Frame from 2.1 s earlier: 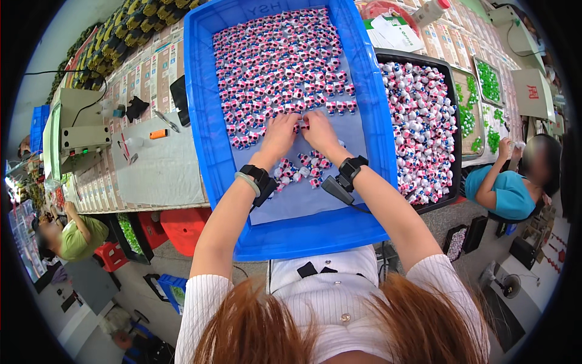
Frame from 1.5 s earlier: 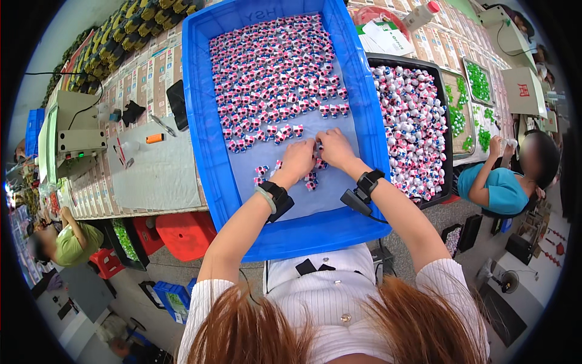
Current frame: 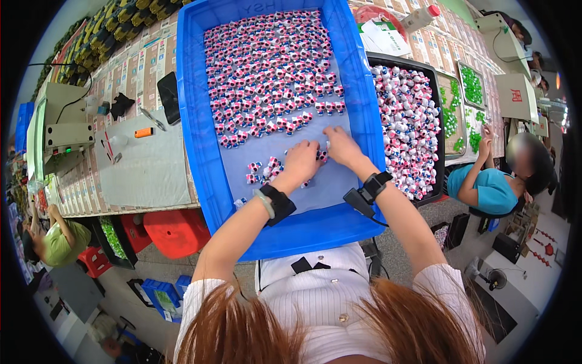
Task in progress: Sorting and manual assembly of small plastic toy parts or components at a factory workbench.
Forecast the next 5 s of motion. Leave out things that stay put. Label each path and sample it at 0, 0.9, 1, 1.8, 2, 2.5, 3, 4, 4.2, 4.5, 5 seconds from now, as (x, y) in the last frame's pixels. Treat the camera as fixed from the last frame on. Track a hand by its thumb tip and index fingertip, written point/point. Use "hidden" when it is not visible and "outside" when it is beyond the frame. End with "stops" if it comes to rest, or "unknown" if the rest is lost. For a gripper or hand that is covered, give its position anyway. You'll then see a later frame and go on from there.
small pink, white and blue toy figure: hidden (313, 159) (313, 159) (313, 159) (309, 159) (324, 137) (338, 117) hidden hidden hidden hidden
left hand: (318, 159)/(315, 148) (307, 134)/(304, 125) (307, 133)/(303, 122) (302, 126)/(299, 115) (285, 143)/(283, 136) (291, 133)/(288, 126) (293, 127)/(286, 120) (252, 143)/(247, 137) (260, 145)/(258, 142) (267, 132)/(266, 125) (273, 131)/(265, 123)
right hand: (333, 146)/(328, 134) (322, 117)/(317, 110) (326, 120)/(322, 112) (329, 119)/(332, 107) (319, 149)/(316, 140) (341, 121)/(344, 114) (306, 126)/(301, 114) (326, 126)/(328, 120) (297, 143)/(295, 140) (289, 137)/(287, 132) (289, 143)/(288, 138)

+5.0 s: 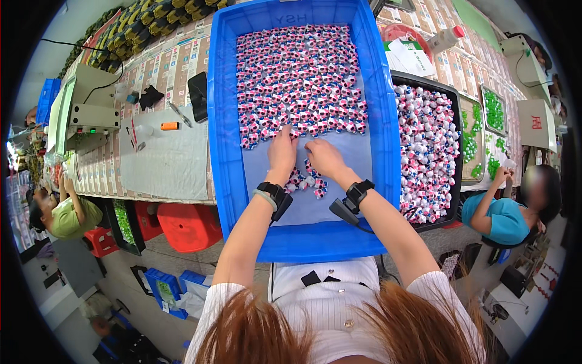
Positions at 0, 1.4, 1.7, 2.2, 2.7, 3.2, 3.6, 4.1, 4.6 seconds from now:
left hand: (296, 140)/(288, 131) (271, 145)/(270, 142) (256, 156)/(255, 149) (276, 175)/(273, 163) (254, 158)/(249, 148) (274, 176)/(270, 172) (265, 162)/(264, 151) (281, 189)/(275, 177) (288, 181)/(282, 177)
right hand: (310, 153)/(309, 149) (314, 144)/(311, 139) (291, 154)/(284, 149) (292, 168)/(289, 163) (266, 156)/(268, 148) (287, 184)/(286, 176) (282, 159)/(280, 152) (288, 176)/(289, 169) (297, 182)/(299, 175)

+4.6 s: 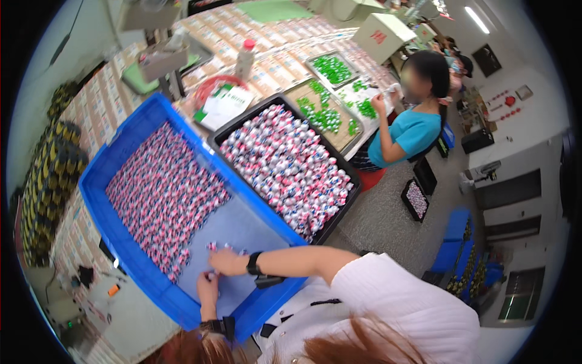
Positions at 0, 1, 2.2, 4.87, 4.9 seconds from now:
left hand: (215, 273)/(210, 274) (196, 253)/(186, 246) (205, 244)/(198, 236) (214, 272)/(213, 267) (212, 268)/(211, 263)
right hand: (221, 269)/(218, 263) (197, 242)/(199, 235) (210, 233)/(210, 225) (245, 258)/(236, 253) (242, 255)/(234, 250)

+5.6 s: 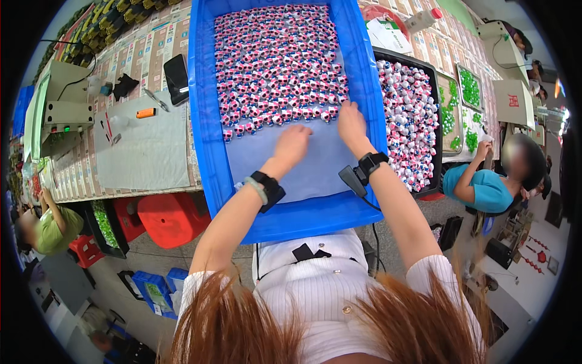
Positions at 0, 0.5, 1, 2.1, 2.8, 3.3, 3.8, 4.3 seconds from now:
handful of pink, white and blue toy figures: hidden hidden hidden hidden (380, 148) (387, 147) (404, 153) (427, 153)
small pink, white and blue toy figure: (332, 130) (346, 113) (346, 113) hidden hidden hidden hidden hidden
left hand: (304, 139)/(307, 134) (295, 142)/(296, 138) (241, 169)/(243, 161) (409, 142)/(403, 129) (395, 120)/(371, 109) (400, 122)/(375, 118) (410, 141)/(398, 132) (433, 131)/(425, 134)
right hand: (344, 115)/(346, 107) (327, 131)/(321, 125) (291, 158)/(285, 154) (421, 180)/(407, 182) (408, 160)/(390, 158) (411, 148)/(393, 136) (413, 146)/(405, 139) (438, 139)/(428, 134)

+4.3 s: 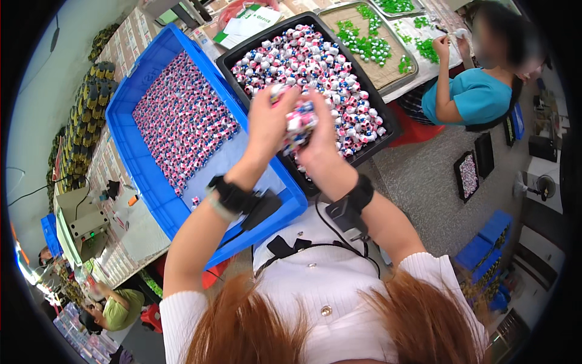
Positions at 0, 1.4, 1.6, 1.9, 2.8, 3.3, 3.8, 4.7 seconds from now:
handful of pink, white and blue toy figures: (298, 121) (251, 199) (251, 199) (251, 199) (251, 199) (251, 199) (251, 199) hidden
handful of pink, white and blue toy figures: hidden hidden hidden hidden (332, 109) (333, 95) (240, 181) (234, 196)
left hand: (294, 91)/(295, 99) (262, 134)/(261, 134) (307, 77)/(301, 79) (328, 60)/(312, 48) (338, 87)/(324, 86) (330, 69)/(312, 67) (221, 171)/(223, 175) (209, 206)/(206, 199)
right hand: (315, 92)/(300, 96) (246, 190)/(238, 182) (306, 142)/(301, 137) (353, 107)/(339, 118) (346, 93)/(328, 92) (349, 76)/(329, 77) (234, 162)/(227, 173) (263, 189)/(244, 176)

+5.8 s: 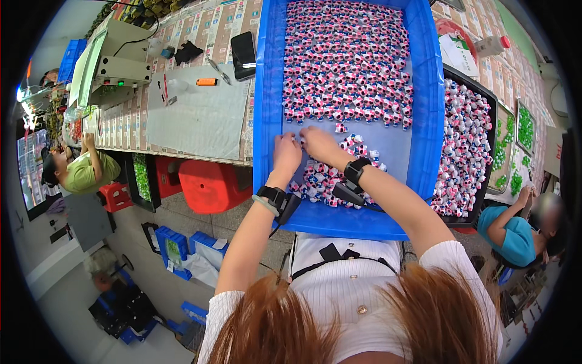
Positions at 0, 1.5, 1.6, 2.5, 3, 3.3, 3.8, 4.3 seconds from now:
small pink, white and blue toy figure: hidden hidden hidden hidden hidden hidden (336, 141) (346, 129)
left hand: (294, 141)/(291, 134) (309, 132)/(307, 128) (312, 137)/(310, 131) (325, 132)/(327, 123) (317, 139)/(316, 137) (341, 144)/(341, 135) (334, 136)/(335, 133) (345, 136)/(345, 124)
right hand: (305, 141)/(304, 134) (326, 128)/(323, 120) (336, 127)/(332, 119) (343, 138)/(341, 128) (362, 129)/(358, 119) (358, 145)/(353, 138) (352, 151)/(347, 144) (359, 131)/(359, 124)

